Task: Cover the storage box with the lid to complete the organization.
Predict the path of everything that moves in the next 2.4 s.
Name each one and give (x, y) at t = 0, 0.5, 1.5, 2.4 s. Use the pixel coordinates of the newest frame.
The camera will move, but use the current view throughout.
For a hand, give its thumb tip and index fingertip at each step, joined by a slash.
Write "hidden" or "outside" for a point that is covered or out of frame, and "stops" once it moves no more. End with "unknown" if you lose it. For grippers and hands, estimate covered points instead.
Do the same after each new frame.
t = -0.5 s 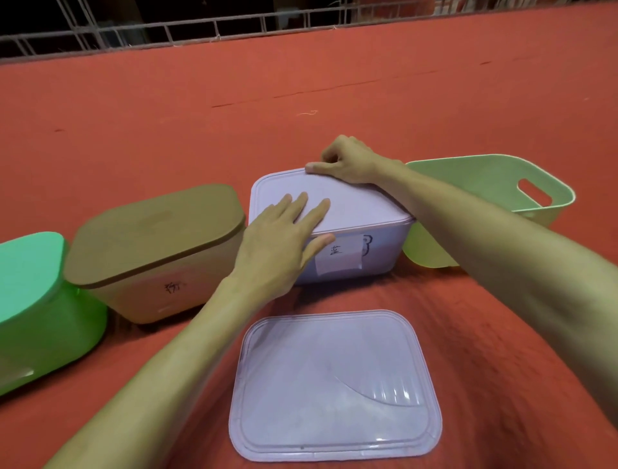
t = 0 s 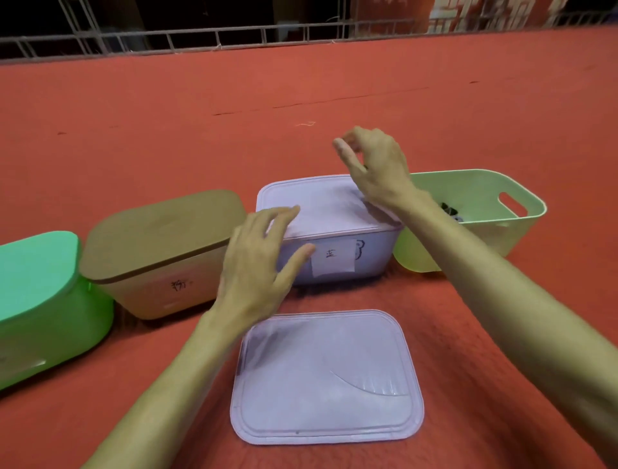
lavender plastic lid: (326, 377) (363, 363) (453, 194) (456, 196)
left hand: (306, 241)/(295, 213) (320, 317)/(317, 307) (467, 220)/(453, 199) (465, 224)/(459, 199)
right hand: (337, 140)/(349, 152) (388, 419)/(391, 402) (445, 165)/(443, 174) (449, 167)/(465, 178)

